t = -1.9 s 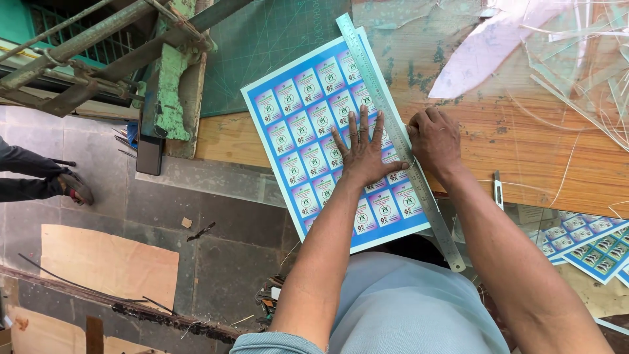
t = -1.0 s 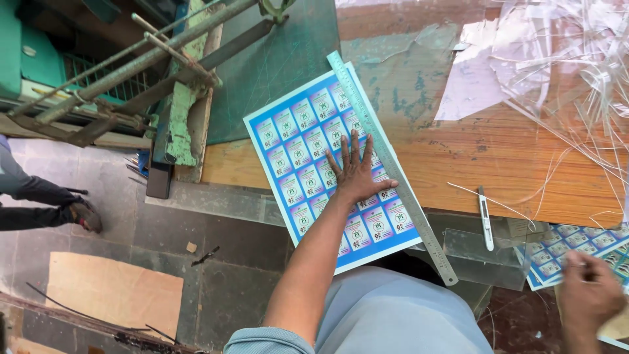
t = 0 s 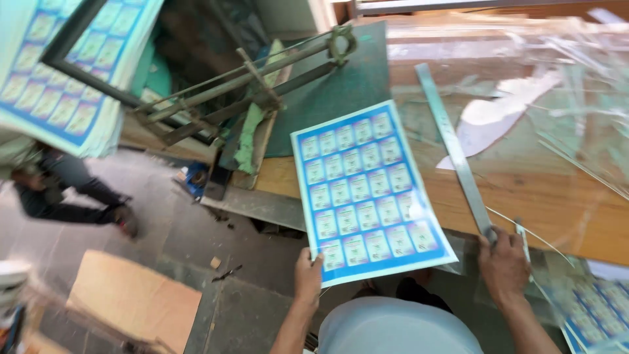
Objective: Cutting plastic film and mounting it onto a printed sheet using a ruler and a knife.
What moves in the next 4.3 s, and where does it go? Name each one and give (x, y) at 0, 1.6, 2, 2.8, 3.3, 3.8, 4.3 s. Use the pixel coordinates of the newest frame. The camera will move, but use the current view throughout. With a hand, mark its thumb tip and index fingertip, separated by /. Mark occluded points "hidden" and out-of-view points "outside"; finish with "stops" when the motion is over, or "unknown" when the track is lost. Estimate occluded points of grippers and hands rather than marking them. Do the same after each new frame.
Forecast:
blue printed label sheet: (366, 192) outside outside stops
blue printed label sheet: (69, 69) (69, 69) (69, 69) (69, 69) (69, 69) (179, 70) (185, 72)
long steel ruler: (456, 155) (605, 157) stops
right hand: (481, 236)/(494, 226) outside outside unknown

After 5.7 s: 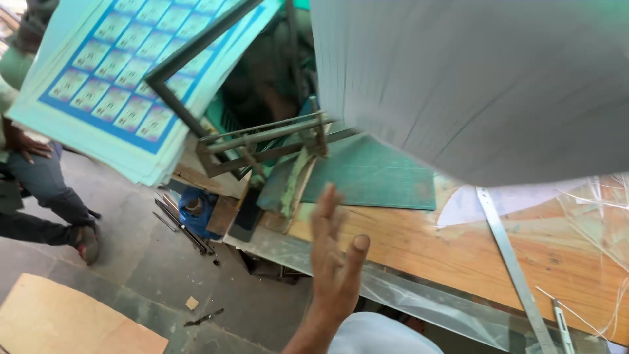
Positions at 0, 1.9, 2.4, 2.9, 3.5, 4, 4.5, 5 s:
blue printed label sheet: (472, 88) hidden (460, 203) (424, 203) stops
white glossy backing sheet: (462, 98) (209, 280) (257, 261) (319, 238) (501, 254) outside outside (592, 320)
left hand: (363, 235)/(331, 188) (128, 353)/outside unknown

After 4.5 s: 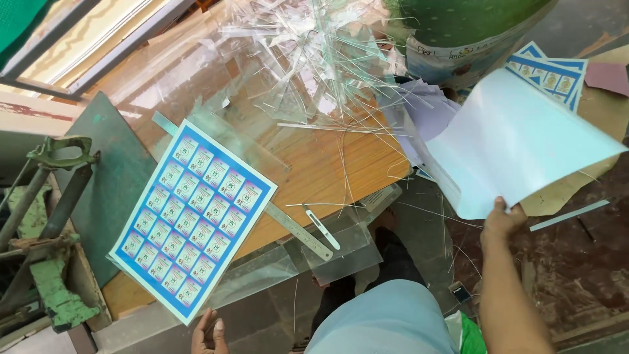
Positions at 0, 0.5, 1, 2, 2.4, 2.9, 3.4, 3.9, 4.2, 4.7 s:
blue printed label sheet: (192, 218) (192, 218) (192, 218) (189, 220) (157, 276) (168, 276) (164, 271) (150, 286) (130, 297) (80, 317)
long steel ruler: (265, 206) (265, 206) (265, 206) (204, 199) (185, 191) (193, 194) (178, 203) (186, 210) (181, 210) (153, 239)
white glossy backing sheet: (521, 146) (430, 132) (423, 119) hidden hidden hidden hidden hidden hidden hidden
left hand: (219, 322)/(209, 312) (234, 345)/(220, 336) outside/(186, 348) (170, 298)/(168, 300) (146, 352)/(147, 350) (157, 353)/(157, 348) (154, 350)/(156, 346) outside outside outside
right hand: (498, 196)/(503, 193) (463, 167)/(463, 162) (434, 181)/(461, 164) (293, 216)/(304, 212) (285, 214)/(294, 208) (279, 207)/(288, 201) (256, 208)/(264, 194) (256, 211)/(260, 194) (255, 210)/(256, 195) (240, 249)/(245, 226)

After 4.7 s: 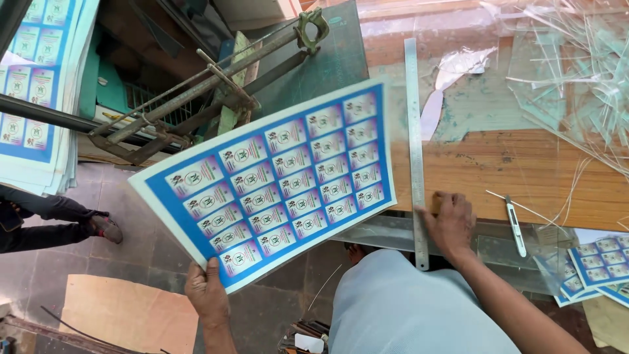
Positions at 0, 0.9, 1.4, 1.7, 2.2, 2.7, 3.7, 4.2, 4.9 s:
blue printed label sheet: (290, 177) (263, 146) (314, 159) (271, 171) (280, 173) (312, 182) (340, 194) (339, 187) (334, 190)
long steel ruler: (416, 152) (429, 155) (442, 181) (409, 169) (412, 175) (454, 172) (424, 172) (416, 175) (412, 164)
clear plastic film strip: hidden hidden hidden hidden hidden hidden (457, 178) (440, 163) (440, 163)
left hand: (212, 258)/(214, 253) (207, 253)/(204, 246) (242, 248)/(243, 240) (223, 255)/(221, 248) (221, 257)/(218, 246) (244, 250)/(245, 241) (292, 229)/(265, 210) (415, 191)/(402, 143) (419, 193)/(402, 144)
right hand: (420, 209)/(438, 192) (460, 239)/(475, 224) (467, 260)/(481, 234) (448, 262)/(464, 242) (437, 265)/(451, 261) (476, 270)/(484, 256) (449, 259)/(465, 248) (437, 265)/(447, 246) (439, 260)/(444, 238)

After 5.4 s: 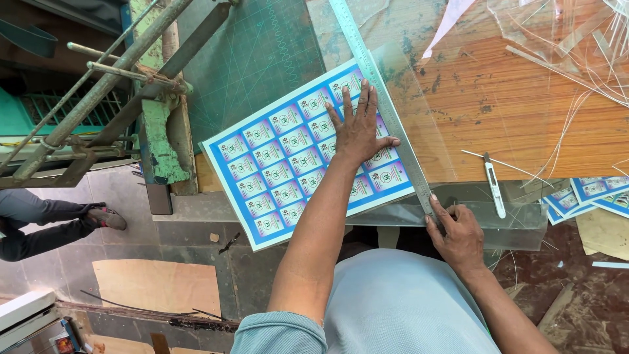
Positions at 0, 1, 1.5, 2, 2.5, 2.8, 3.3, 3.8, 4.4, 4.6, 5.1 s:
long steel ruler: (389, 115) (391, 118) (390, 118) (392, 125) (391, 129) (390, 127) (389, 123) (384, 120) (387, 121) (391, 125) (393, 131)
white utility knife: (494, 187) (494, 187) (494, 187) (494, 187) (499, 184) (501, 157) (397, 82) (370, 67) (376, 75) (385, 94) (428, 188)
right hand: (428, 220)/(431, 197) (426, 222)/(429, 199) (426, 222)/(428, 198) (459, 210)/(470, 193) (494, 192)/(509, 200) (484, 170)/(500, 151) (400, 92)/(404, 88) (375, 79)/(373, 59) (375, 84)/(374, 66) (387, 103)/(381, 83) (425, 198)/(420, 174)

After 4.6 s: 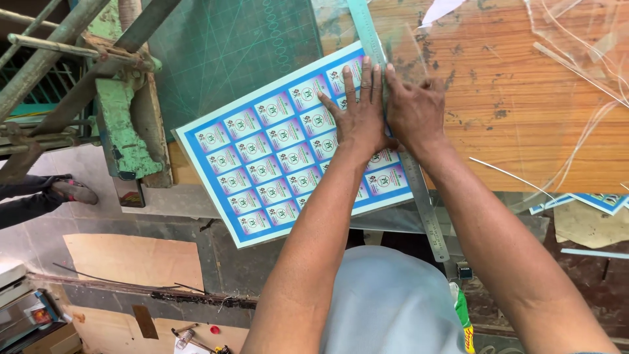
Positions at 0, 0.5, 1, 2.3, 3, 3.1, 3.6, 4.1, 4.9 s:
blue printed label sheet: (295, 152) (293, 148) (288, 153) (297, 168) (288, 170) (286, 167) (291, 165) (294, 158) (268, 98)
long steel ruler: (395, 116) (397, 124) (394, 128) (385, 123) (374, 136) (371, 133) (371, 127) (377, 115) (445, 109)
white utility knife: (393, 87) (433, 200) (466, 227) (514, 188) stops
clear plastic film strip: (434, 127) (434, 127) (434, 127) (427, 103) outside outside hidden hidden hidden
left hand: (401, 154)/(378, 70) (403, 153)/(374, 66) (399, 155)/(369, 68) (397, 155)/(356, 81) (386, 154)/(344, 86) (383, 154)/(340, 86) (381, 148)/(340, 78) (276, 159)/(227, 164) (260, 202)/(256, 194)
right hand: (393, 92)/(388, 67) (427, 203)/(424, 178) (462, 228)/(462, 203) (430, 158)/(438, 161) outside outside outside (425, 221)/(446, 197) (472, 242)/(491, 225)

